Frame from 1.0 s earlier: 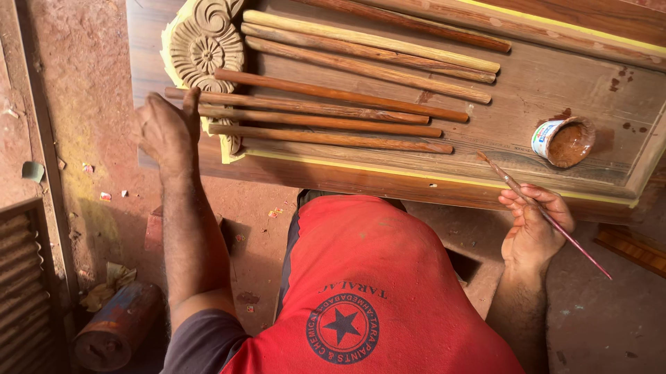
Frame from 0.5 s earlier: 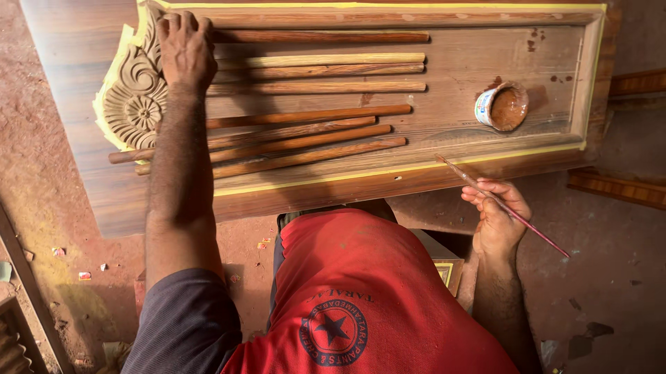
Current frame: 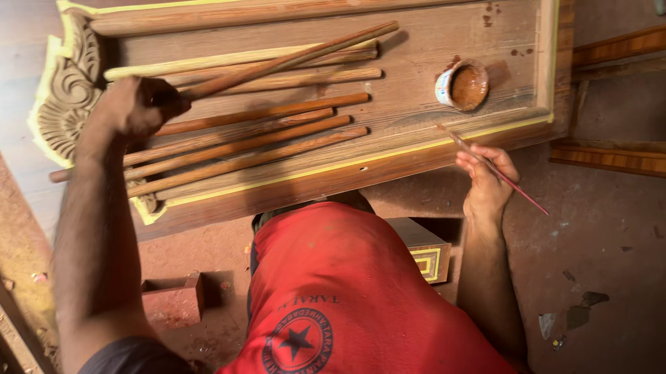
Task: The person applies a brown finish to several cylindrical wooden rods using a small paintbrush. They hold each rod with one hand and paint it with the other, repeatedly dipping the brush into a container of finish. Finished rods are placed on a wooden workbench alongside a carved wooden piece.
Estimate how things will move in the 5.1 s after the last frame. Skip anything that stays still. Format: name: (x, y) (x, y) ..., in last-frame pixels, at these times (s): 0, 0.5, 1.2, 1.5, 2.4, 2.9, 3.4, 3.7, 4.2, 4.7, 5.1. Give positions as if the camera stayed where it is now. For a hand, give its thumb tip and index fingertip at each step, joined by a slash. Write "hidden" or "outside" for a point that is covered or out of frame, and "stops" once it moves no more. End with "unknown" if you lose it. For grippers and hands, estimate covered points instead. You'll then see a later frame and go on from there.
long wooden rod: (276, 64) (377, 129) (389, 138) (390, 138) (385, 140) (386, 141) stops
small red-handled paintbrush: (493, 169) (485, 87) (493, 87) (499, 86) (533, 110) (452, 105) (452, 74) (451, 70) (462, 53) (464, 51) (436, 118)
left hand: (187, 103)/(180, 104) (302, 195)/(289, 193) (316, 204)/(302, 201) (319, 200)/(306, 200) (320, 207)/(309, 201) (319, 207)/(316, 209) (321, 210)/(317, 209) (321, 210)/(314, 209) (324, 215)/(311, 207) stops
right hand: (475, 154)/(477, 148) (478, 86)/(477, 85) (476, 87)/(472, 85) (483, 87)/(479, 84) (524, 105)/(523, 99) (437, 101)/(436, 100) (439, 73)/(435, 72) (439, 67)/(437, 68) (452, 51)/(447, 49) (455, 51)/(447, 52) (426, 119)/(421, 118)

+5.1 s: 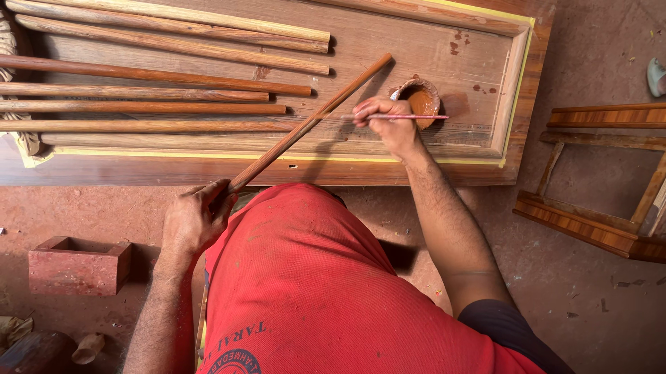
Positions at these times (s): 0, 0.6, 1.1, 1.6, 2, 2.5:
small red-handled paintbrush: (381, 116) (377, 122) (362, 144) (349, 147) (376, 113) (394, 104)
left hand: (236, 196)/(226, 182) (234, 198)/(225, 184) (235, 197)/(227, 186) (237, 197)/(228, 187) (231, 193)/(233, 192) (230, 192)/(235, 193)
right hand: (372, 116)/(364, 113) (356, 123)/(349, 120) (341, 137)/(336, 137) (341, 144)/(329, 144) (362, 108)/(355, 108) (373, 98)/(369, 99)

